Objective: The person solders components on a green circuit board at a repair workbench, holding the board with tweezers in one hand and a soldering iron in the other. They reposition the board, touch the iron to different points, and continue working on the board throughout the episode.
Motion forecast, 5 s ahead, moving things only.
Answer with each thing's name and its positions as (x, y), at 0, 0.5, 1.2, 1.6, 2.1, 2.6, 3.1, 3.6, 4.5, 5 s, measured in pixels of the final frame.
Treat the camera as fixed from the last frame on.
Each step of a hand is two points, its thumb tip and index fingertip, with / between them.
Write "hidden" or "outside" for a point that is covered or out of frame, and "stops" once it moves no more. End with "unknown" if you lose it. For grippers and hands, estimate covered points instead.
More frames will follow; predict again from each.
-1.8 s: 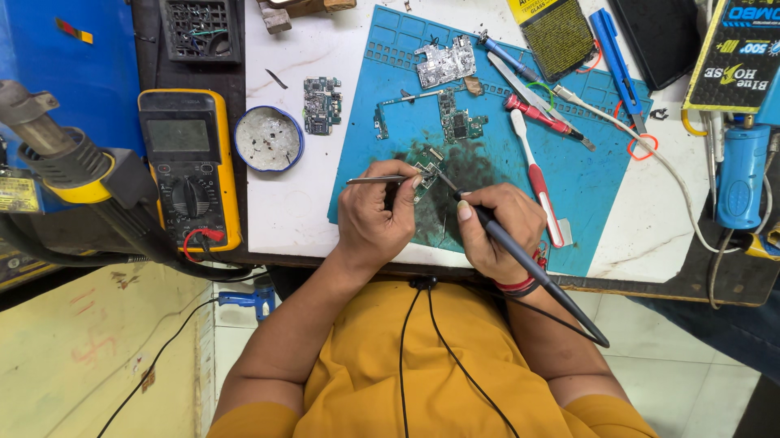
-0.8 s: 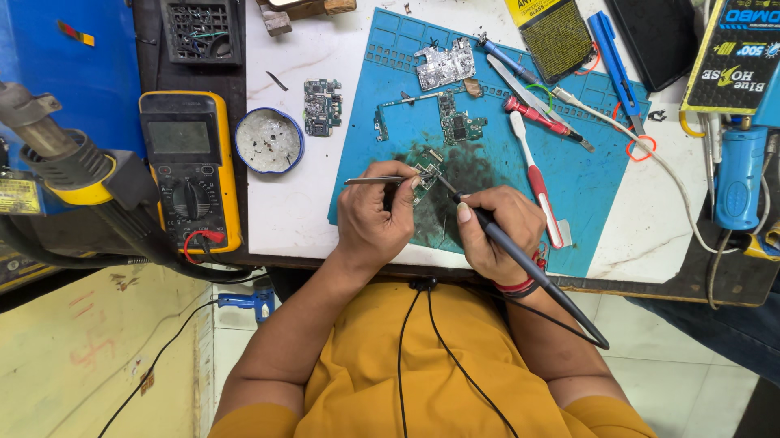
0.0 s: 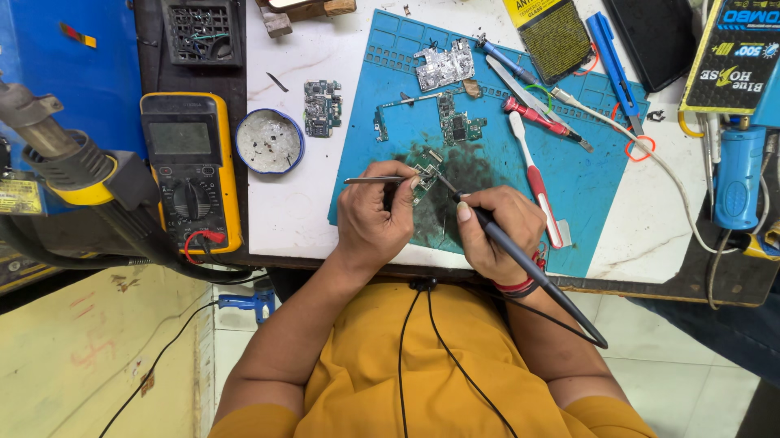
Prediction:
dark gray soldering iron: (518, 254) (520, 261) (471, 274) (476, 267) (524, 253) (516, 249) (514, 252) stops
metal tweezers: (383, 179) (381, 180) (372, 216) (358, 203) (376, 173) (373, 169) stops
green circuit board: (423, 178) (424, 181) (424, 200) (418, 198) (414, 190) stops
left hand: (415, 177)/(409, 173) (414, 179)/(409, 175) (411, 215)/(404, 206) (397, 203)/(393, 192) (407, 173)/(404, 169) (403, 169)/(398, 164) stops
right hand: (463, 202)/(470, 201) (465, 206)/(471, 207) (445, 237)/(447, 217) (439, 246)/(456, 206) (467, 207)/(472, 198) (456, 202)/(461, 195) stops

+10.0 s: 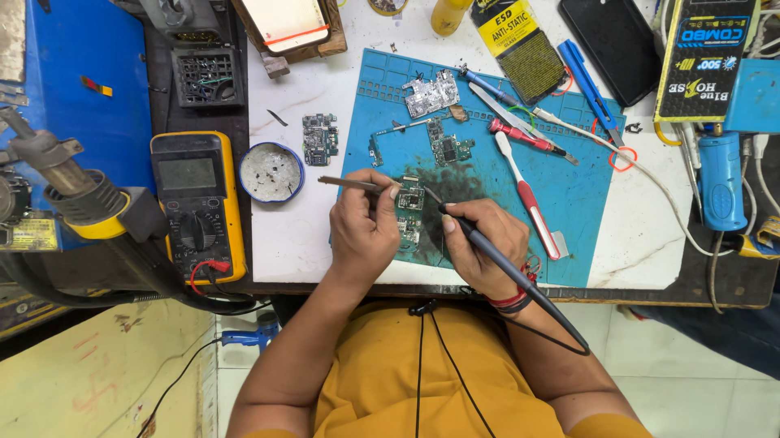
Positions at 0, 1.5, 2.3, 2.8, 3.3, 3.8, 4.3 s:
metal tweezers: (361, 185) (360, 163) stops
left hand: (394, 187)/(386, 182) (386, 174)/(380, 166) stops

